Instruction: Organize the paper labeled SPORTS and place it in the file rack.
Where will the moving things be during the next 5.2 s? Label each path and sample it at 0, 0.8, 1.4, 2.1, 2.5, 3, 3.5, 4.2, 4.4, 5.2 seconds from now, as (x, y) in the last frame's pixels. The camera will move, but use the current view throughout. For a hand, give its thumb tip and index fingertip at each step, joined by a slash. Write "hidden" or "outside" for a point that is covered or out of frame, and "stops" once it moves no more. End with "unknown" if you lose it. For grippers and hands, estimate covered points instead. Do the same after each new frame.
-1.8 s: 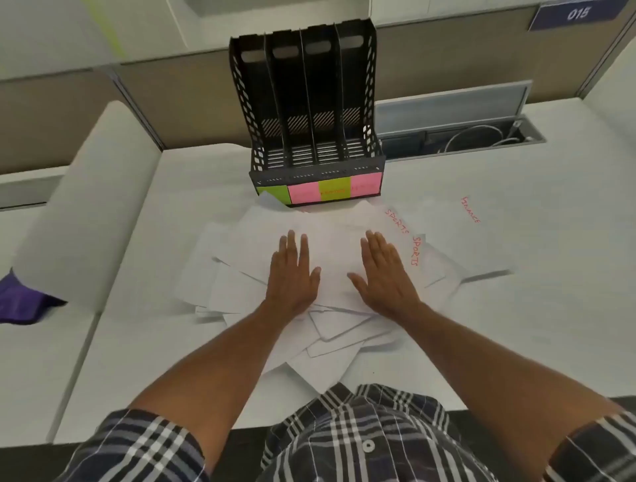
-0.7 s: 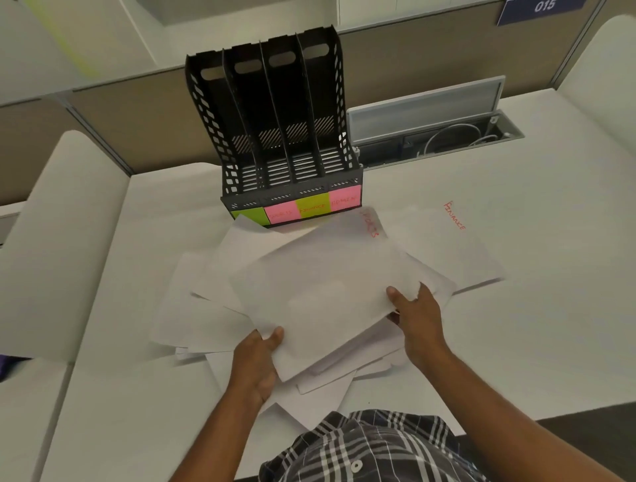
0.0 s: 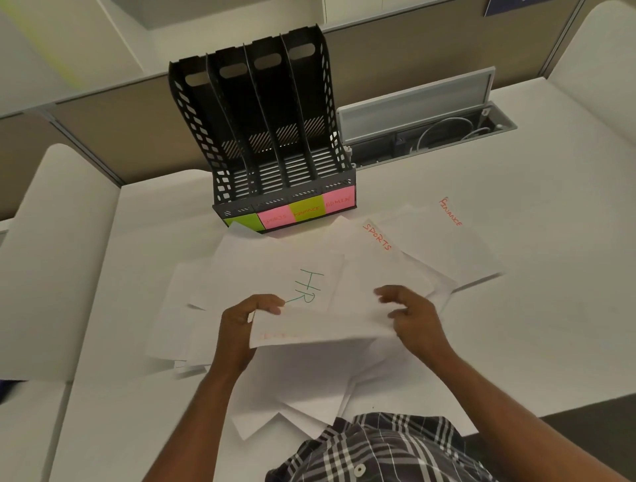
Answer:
white papers labeled SPORTS: (320, 336) (321, 339) (321, 340) (344, 315) (376, 273) (343, 279) (269, 319) (320, 296) (316, 288) (324, 293)
left hand: (273, 320)/(280, 313) (285, 307)/(287, 300) (282, 296)/(291, 293) (302, 287)/(303, 276) (308, 257)/(308, 248) (273, 273)/(268, 266) (212, 303)/(192, 271) (261, 279)/(259, 265) (260, 269)/(257, 248) (265, 274)/(264, 258)
right hand: (403, 319)/(378, 292) (408, 273)/(399, 267) (419, 296)/(427, 287) (446, 231)/(439, 224) (456, 183)/(447, 177) (461, 182)/(412, 208) (343, 302)/(347, 297) (395, 199)/(387, 193) (368, 239)/(357, 231) (481, 257)/(503, 251)

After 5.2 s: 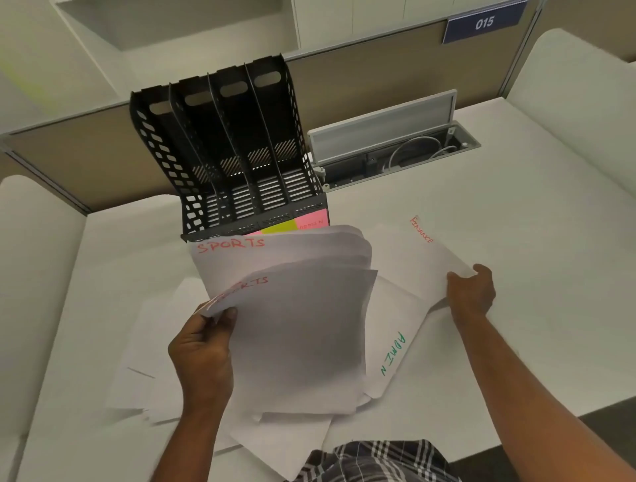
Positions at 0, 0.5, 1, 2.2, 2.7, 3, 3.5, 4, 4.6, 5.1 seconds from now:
white papers labeled SPORTS: (293, 328) (305, 324) (310, 330) (324, 223) (363, 249) (378, 295) (380, 292) (380, 293) (378, 289) (372, 296)
white papers labeled HR: (164, 343) (164, 343) (164, 343) (164, 343) (164, 343) (184, 359) (170, 361) (188, 357) (164, 360) (171, 352)
left hand: (232, 310)/(229, 296) (244, 305)/(245, 301) (243, 311)/(244, 302) (262, 287)/(257, 270) (287, 349)/(244, 313) (278, 373)/(252, 338) (183, 335)/(176, 318) (298, 392)/(272, 336) (213, 340)/(204, 313) (247, 371)/(254, 338)
right hand: (453, 276)/(474, 269) (355, 287)/(352, 276) (355, 288)/(351, 276) (364, 242)/(370, 225) (390, 255)/(397, 266) (399, 288)/(404, 285) (401, 287)/(409, 284) (403, 287)/(411, 282) (398, 285)/(406, 280) (395, 289)/(402, 286)

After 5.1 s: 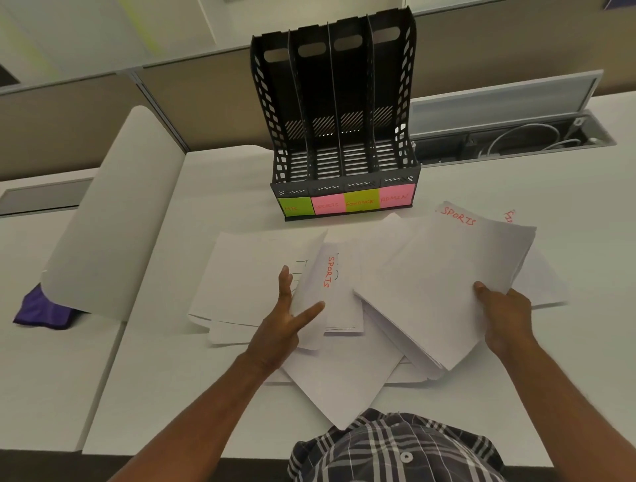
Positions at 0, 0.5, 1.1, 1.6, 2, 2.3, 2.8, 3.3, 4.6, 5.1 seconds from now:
white papers labeled SPORTS: (445, 282) (443, 282) (446, 253) (434, 298) (425, 302) (407, 299) (391, 205) (364, 274) (382, 311) (378, 314)
white papers labeled HR: (260, 282) (259, 279) (245, 288) stops
left hand: (309, 321)/(323, 292) (303, 332)/(314, 305) (330, 242)/(328, 244) (423, 176)/(421, 166) (435, 214)/(417, 188) (374, 243)/(339, 223) (346, 242)/(340, 231) (311, 255)/(314, 260) (318, 272)/(325, 270) (302, 259)/(305, 261)
right hand: (475, 281)/(482, 280) (472, 282)/(478, 280) (492, 249)/(491, 260) (475, 252)/(466, 256) (473, 258)/(448, 260) (443, 282)/(437, 277) (411, 233)/(419, 218) (415, 260)/(409, 260) (434, 290)/(430, 283) (430, 291)/(428, 287)

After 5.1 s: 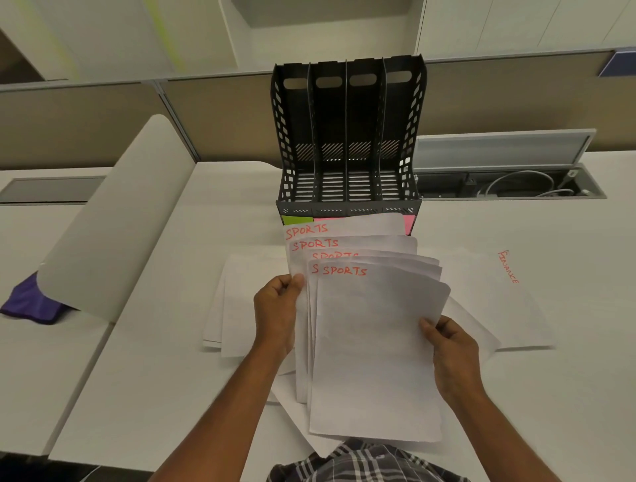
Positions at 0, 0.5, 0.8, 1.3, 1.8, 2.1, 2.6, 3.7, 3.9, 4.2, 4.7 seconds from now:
white papers labeled SPORTS: (370, 340) (368, 340) (369, 340) (367, 334) (371, 344) (370, 346) (350, 232) (303, 110) (307, 93) (305, 110) (305, 158)
left hand: (300, 278)/(303, 280) (302, 278)/(312, 277) (307, 277)/(307, 277) (297, 262)/(305, 262) (302, 272)/(307, 274) (329, 310)/(321, 298) (322, 269)/(312, 252) unknown
right hand: (423, 322)/(420, 318) (420, 326)/(423, 323) (418, 326)/(422, 325) (423, 325)/(423, 318) (405, 315)/(415, 301) (404, 314)/(400, 312) (395, 272)/(401, 269) (347, 188)/(342, 180) (343, 158)/(337, 153) (338, 167)/(330, 164) (362, 227)/(357, 224)

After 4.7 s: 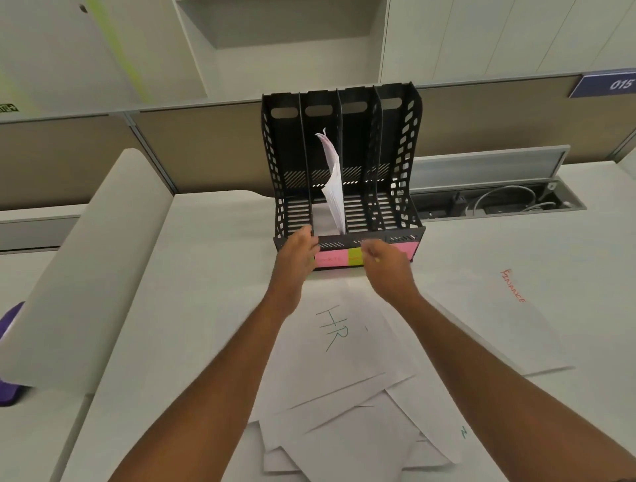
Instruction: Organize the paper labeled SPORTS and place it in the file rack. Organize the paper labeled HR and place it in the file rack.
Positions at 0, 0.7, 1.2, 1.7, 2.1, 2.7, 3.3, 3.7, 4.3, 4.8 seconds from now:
white papers labeled HR: (313, 358) (278, 383) (283, 382) (273, 383) (267, 374) (269, 374) (271, 378) (271, 379) (266, 375) (265, 376)
left hand: (314, 244)/(321, 238) (321, 378)/(309, 342) (308, 374)/(308, 349) (292, 384)/(280, 351) (294, 382)/(291, 352) (293, 376)/(289, 352) (301, 376)/(298, 351) (320, 389)/(308, 356) (295, 373)/(298, 356) (298, 373)/(298, 355)
right hand: (370, 261)/(364, 258) (321, 373)/(316, 358) (360, 357)/(355, 356) (341, 352)/(335, 349) (356, 375)/(366, 359) (361, 370)/(366, 354) (352, 365)/(361, 340) (318, 369)/(323, 352) (341, 367)/(349, 347) (336, 363)/(333, 354)

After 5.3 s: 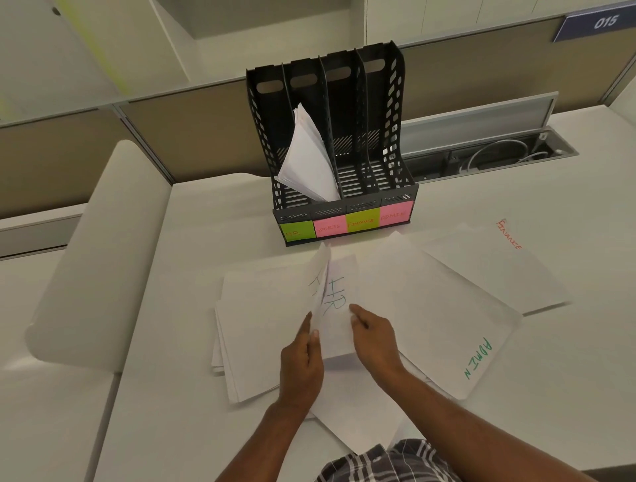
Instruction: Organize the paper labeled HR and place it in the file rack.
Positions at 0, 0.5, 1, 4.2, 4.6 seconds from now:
white papers labeled HR: (280, 323) (296, 328) (353, 307) (274, 157) (274, 157)
left hand: (314, 334)/(308, 313) (336, 311)/(346, 307) (320, 306)/(316, 287) (289, 199)/(296, 192) (336, 294)/(328, 281)
right hand: (352, 312)/(348, 303) (339, 338)/(343, 316) (395, 258)/(387, 254) (324, 209)/(316, 211) (375, 327)/(381, 304)

